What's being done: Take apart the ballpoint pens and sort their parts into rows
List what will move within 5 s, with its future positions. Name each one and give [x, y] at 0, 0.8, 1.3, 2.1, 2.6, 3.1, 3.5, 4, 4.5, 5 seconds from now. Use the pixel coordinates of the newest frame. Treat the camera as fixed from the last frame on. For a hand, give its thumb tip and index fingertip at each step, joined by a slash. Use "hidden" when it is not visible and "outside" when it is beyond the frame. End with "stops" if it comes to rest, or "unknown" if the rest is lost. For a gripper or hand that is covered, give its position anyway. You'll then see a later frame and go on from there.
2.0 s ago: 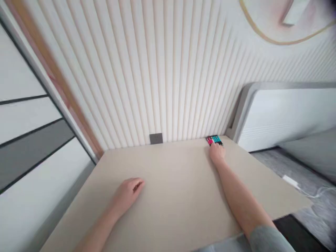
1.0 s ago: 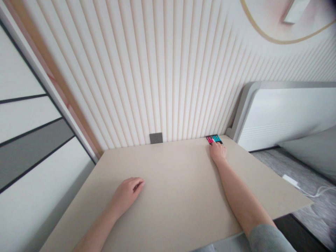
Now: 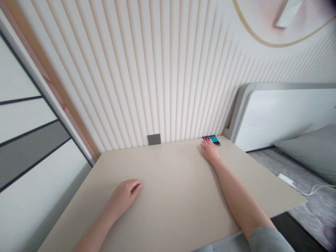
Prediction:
bunch of colored ballpoint pens: [212, 141] [212, 141] [212, 141] [212, 141] [212, 141] [212, 141] [212, 141] [207, 140] [207, 139] [194, 142]
left hand: [142, 185]/[142, 189] [143, 189]/[147, 181] [142, 190]/[147, 183] [143, 190]/[148, 184] [143, 190]/[148, 184] [148, 190]/[152, 182] [157, 181]/[162, 178] [154, 181]/[159, 179] stops
right hand: [202, 145]/[201, 142] [162, 183]/[157, 179] [163, 183]/[157, 179] [163, 184]/[157, 179] [163, 183]/[157, 179] [163, 183]/[157, 178] [166, 180]/[161, 177] [205, 143]/[213, 137] [206, 143]/[209, 141] [196, 148]/[194, 141]

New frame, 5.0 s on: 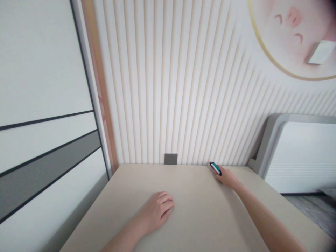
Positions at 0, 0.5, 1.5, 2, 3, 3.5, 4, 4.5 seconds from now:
bunch of colored ballpoint pens: [216, 169] [168, 203] [173, 189] [171, 185] [171, 185] stops
teal pen barrel: hidden hidden hidden hidden [168, 194] [170, 194] [171, 201] [172, 201]
black pen grip section: hidden hidden hidden hidden [174, 195] [177, 196] [180, 200] [179, 201]
left hand: [170, 210]/[176, 209] [168, 209]/[171, 191] [169, 194]/[171, 183] [167, 188]/[170, 181] [167, 193]/[169, 193] [169, 195]/[173, 193] [176, 203]/[174, 203] [175, 203]/[173, 203]
right hand: [218, 176]/[215, 168] [173, 210]/[166, 198] [180, 194]/[176, 182] [180, 191]/[175, 181] [180, 189]/[177, 180] [185, 199]/[181, 199] [185, 204]/[186, 209] [184, 204]/[183, 206]

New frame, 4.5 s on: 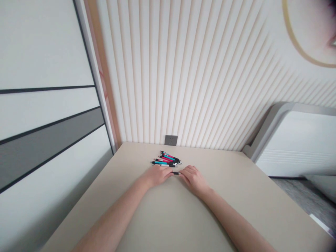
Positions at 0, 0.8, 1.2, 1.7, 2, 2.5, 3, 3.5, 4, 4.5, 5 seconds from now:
left hand: [173, 174]/[170, 175] [173, 175]/[169, 175] [173, 175]/[170, 175] [173, 176]/[170, 175] [171, 177]/[169, 176] [168, 177]/[168, 175] [168, 177]/[170, 175] [167, 177]/[169, 175] [171, 181]/[169, 180] stops
right hand: [181, 176]/[180, 177] [181, 176]/[181, 175] [180, 177]/[181, 176] [181, 177]/[180, 176] [181, 175]/[179, 175] [187, 175]/[184, 176] [190, 176]/[186, 177] [187, 176]/[181, 173] [178, 181]/[176, 181] [177, 182]/[177, 180] [176, 183]/[177, 180]

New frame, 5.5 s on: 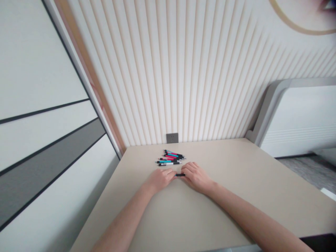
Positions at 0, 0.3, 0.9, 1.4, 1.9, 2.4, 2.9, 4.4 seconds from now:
black pen grip section: [181, 175] [180, 175] [179, 169] [181, 175] [185, 170] [193, 161] [199, 165] [199, 165]
left hand: [175, 177]/[174, 176] [175, 177]/[176, 175] [172, 172]/[173, 170] [176, 176]/[173, 177] [171, 175]/[180, 168] [171, 174]/[176, 170] [172, 175]/[176, 172] [173, 176]/[175, 174]
right hand: [182, 177]/[182, 175] [181, 177]/[182, 176] [186, 171]/[183, 170] [181, 178]/[179, 176] [185, 172]/[183, 170] [192, 163]/[189, 159] [196, 157]/[195, 160] [196, 163]/[196, 165]

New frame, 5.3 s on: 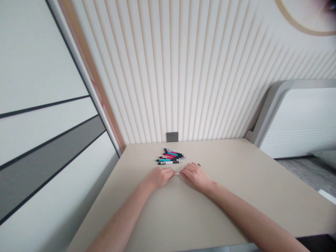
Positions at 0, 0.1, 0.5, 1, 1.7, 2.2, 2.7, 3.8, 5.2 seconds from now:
white ink refill: [176, 174] [176, 171] [171, 167] [173, 162] [173, 168] [175, 169] [177, 173] stops
left hand: [173, 175]/[172, 176] [172, 173]/[172, 174] [169, 169]/[169, 169] [170, 165]/[172, 164] [170, 169]/[169, 171] [170, 170]/[169, 168] [171, 173]/[174, 166] [173, 179]/[178, 175] [173, 177]/[178, 175]
right hand: [181, 174]/[182, 176] [184, 171]/[184, 173] [201, 157]/[200, 159] [200, 158]/[197, 158] [179, 175]/[180, 173] [183, 172]/[185, 175] [181, 175]/[187, 179] [182, 173]/[186, 176] [182, 172]/[185, 175]

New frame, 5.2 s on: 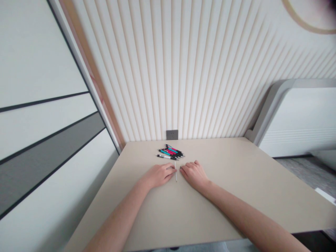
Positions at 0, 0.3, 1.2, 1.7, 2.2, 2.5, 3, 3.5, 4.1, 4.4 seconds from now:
teal pen barrel: hidden hidden hidden [182, 164] [180, 163] [189, 153] [205, 159] [211, 167] stops
left hand: [172, 175]/[178, 172] [172, 174]/[177, 171] [177, 168]/[182, 159] [174, 169]/[181, 162] [176, 168]/[179, 165] [172, 166]/[174, 164] [167, 167]/[166, 169] [165, 168]/[165, 169] [157, 160]/[163, 156] [156, 159]/[162, 156]
right hand: [182, 169]/[184, 172] [182, 169]/[184, 172] [177, 177]/[178, 175] [186, 165]/[183, 162] [187, 162]/[184, 159] [197, 152]/[195, 151] [203, 151]/[202, 152] [206, 161]/[203, 158] [207, 157]/[204, 157] [206, 155]/[204, 157]

